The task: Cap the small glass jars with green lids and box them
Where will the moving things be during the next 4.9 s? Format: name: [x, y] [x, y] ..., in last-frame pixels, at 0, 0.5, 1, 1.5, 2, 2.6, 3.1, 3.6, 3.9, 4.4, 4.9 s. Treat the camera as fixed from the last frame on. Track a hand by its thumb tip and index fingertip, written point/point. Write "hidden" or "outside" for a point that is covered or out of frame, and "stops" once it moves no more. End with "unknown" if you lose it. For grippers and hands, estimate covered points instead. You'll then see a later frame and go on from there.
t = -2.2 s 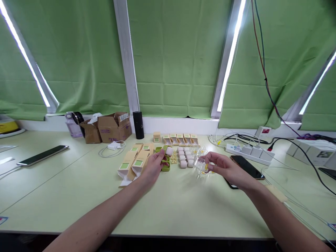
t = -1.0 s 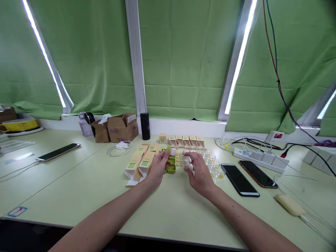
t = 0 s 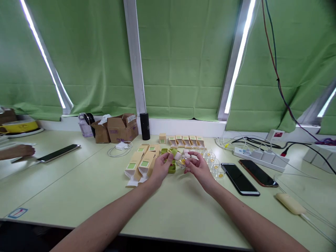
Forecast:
small clear glass jar: [182, 160] [182, 161] [183, 162] [183, 162] [183, 159] [183, 160] [185, 158] [187, 158] [183, 159] [186, 165] [185, 180]
green lid with white insert: [175, 154] [177, 155] [179, 158] [180, 158] [182, 158] [183, 158] [183, 156] [185, 156] [183, 158] [183, 163] [185, 175]
left hand: [164, 154]/[165, 160] [167, 156]/[166, 162] [168, 158]/[168, 163] [169, 159]/[170, 159] [173, 165]/[166, 155] [172, 164]/[169, 155] [169, 161]/[167, 153] [168, 159]/[166, 155] [172, 163]/[166, 153] [173, 169]/[170, 158] [175, 185]/[176, 177]
right hand: [174, 161]/[177, 155] [174, 161]/[177, 155] [173, 161]/[177, 155] [173, 162]/[177, 155] [175, 160]/[179, 154] [174, 162]/[175, 154] [179, 157]/[178, 154] [180, 156]/[180, 155] [177, 160]/[181, 153] [184, 156]/[185, 150] [183, 153]/[180, 157]

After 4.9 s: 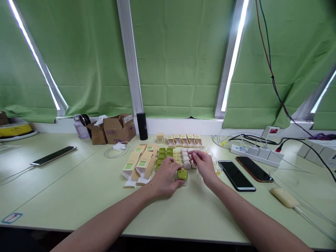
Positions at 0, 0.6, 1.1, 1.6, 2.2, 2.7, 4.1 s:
small tan carton with green label: [170, 141] [170, 141] [170, 139] [170, 139] [169, 131] [185, 143] [179, 161]
left hand: [172, 184]/[173, 176] [162, 154]/[164, 150] [162, 151]/[163, 150] [164, 149]/[163, 146] [158, 137]/[161, 136] [163, 172]/[173, 159] [159, 163]/[163, 163]
right hand: [179, 152]/[177, 155] [179, 152]/[176, 156] [176, 156]/[175, 158] [177, 154]/[174, 158] [178, 153]/[176, 156] [181, 147]/[177, 150] [179, 160]/[179, 148]

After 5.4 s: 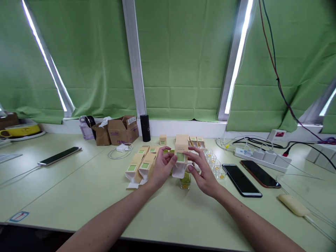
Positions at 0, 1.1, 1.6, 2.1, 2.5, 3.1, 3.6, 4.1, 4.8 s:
left hand: [166, 156]/[159, 151] [168, 161]/[165, 153] [170, 163]/[169, 155] [170, 164]/[169, 156] [171, 174]/[172, 152] [171, 167]/[168, 152] [169, 166]/[165, 153] [169, 166]/[165, 154] [171, 163]/[166, 153]
right hand: [178, 165]/[172, 155] [176, 166]/[173, 156] [176, 163]/[176, 156] [177, 162]/[176, 157] [179, 160]/[180, 154] [178, 162]/[176, 155] stops

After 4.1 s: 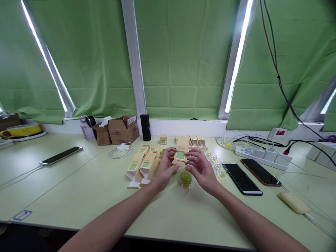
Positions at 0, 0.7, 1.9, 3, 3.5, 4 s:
small clear glass jar: [186, 183] [186, 183] [186, 183] [186, 183] [194, 176] [194, 178]
green lid with white insert: [186, 176] [186, 176] [186, 176] [185, 176] [193, 170] [194, 172]
small tan carton with green label: [181, 155] [182, 155] [181, 155] [175, 150] [177, 160] [182, 176]
left hand: [169, 165]/[165, 153] [171, 162]/[166, 152] [170, 161]/[166, 154] [165, 154]/[160, 149] [166, 166]/[166, 157] [168, 183]/[168, 165]
right hand: [175, 166]/[174, 157] [175, 165]/[175, 155] [176, 163]/[174, 157] [175, 175]/[172, 168] [185, 178]/[180, 171] [186, 177]/[182, 169]

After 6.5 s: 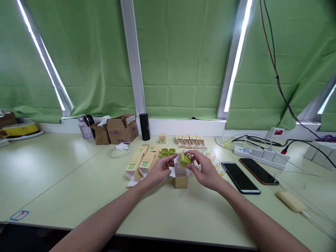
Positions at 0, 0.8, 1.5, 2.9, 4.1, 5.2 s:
small clear glass jar: [183, 162] [180, 174] hidden hidden hidden hidden
green lid with white insert: [185, 159] [180, 170] [179, 174] [182, 175] [182, 175] hidden
left hand: [160, 174]/[167, 156] [160, 175]/[167, 157] [160, 174]/[168, 157] [165, 171]/[167, 157] [170, 171]/[166, 160] [169, 171]/[163, 160]
right hand: [177, 165]/[173, 157] [175, 176]/[171, 170] [172, 172]/[171, 176] [180, 169]/[177, 160] [174, 168]/[176, 161] [171, 170]/[174, 164]

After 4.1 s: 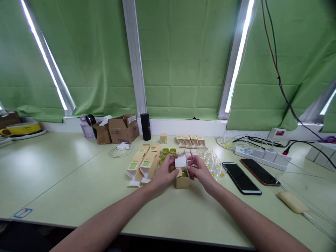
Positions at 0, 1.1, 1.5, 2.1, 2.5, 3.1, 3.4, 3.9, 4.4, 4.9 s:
left hand: [171, 171]/[167, 160] [170, 171]/[165, 159] [170, 171]/[168, 168] [170, 170]/[168, 169] [165, 171]/[167, 169] [165, 176]/[166, 177] [165, 178]/[166, 178] [166, 178]/[166, 182] [163, 168]/[164, 172] [162, 168]/[163, 174]
right hand: [176, 168]/[177, 161] [172, 170]/[175, 164] [172, 170]/[174, 163] [177, 171]/[177, 171] [178, 174]/[177, 173] [178, 177]/[178, 176] [178, 178]/[178, 177] [179, 178]/[177, 179] [182, 177]/[177, 171] [183, 176]/[177, 170]

